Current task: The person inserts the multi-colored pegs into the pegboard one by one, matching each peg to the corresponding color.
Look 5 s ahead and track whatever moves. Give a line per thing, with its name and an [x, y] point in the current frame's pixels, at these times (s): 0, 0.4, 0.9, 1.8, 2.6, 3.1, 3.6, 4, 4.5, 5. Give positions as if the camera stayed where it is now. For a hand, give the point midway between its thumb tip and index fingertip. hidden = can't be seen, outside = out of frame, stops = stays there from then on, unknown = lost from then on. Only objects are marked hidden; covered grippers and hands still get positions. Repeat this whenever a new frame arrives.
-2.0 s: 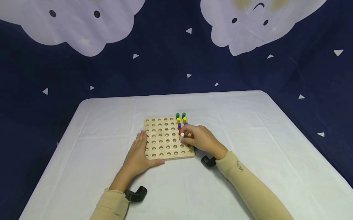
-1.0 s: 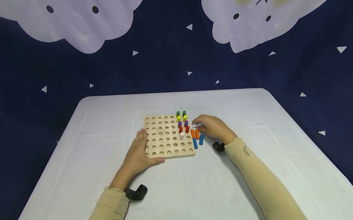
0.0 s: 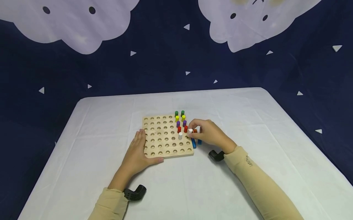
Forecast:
orange peg: [195, 131] [195, 131] [195, 131] [197, 131] [181, 141] stops
right hand: [189, 134] [187, 136] [195, 130] [196, 132] [181, 142] [191, 130] [195, 131] [194, 131] [187, 140] [189, 140]

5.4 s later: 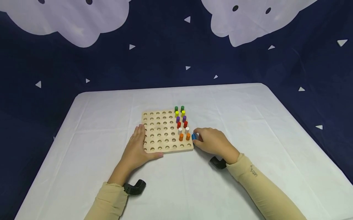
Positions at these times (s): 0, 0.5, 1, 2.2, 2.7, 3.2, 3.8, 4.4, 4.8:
blue peg: [195, 137] [197, 137] [190, 140] [182, 144] stops
blue peg: [208, 137] [208, 137] [208, 137] [208, 137] [207, 133] [207, 128] [197, 135] [189, 141] [189, 141]
right hand: [194, 138] [197, 138] [189, 143] [196, 134] [206, 134] [206, 129] [196, 138] [188, 144] [187, 144]

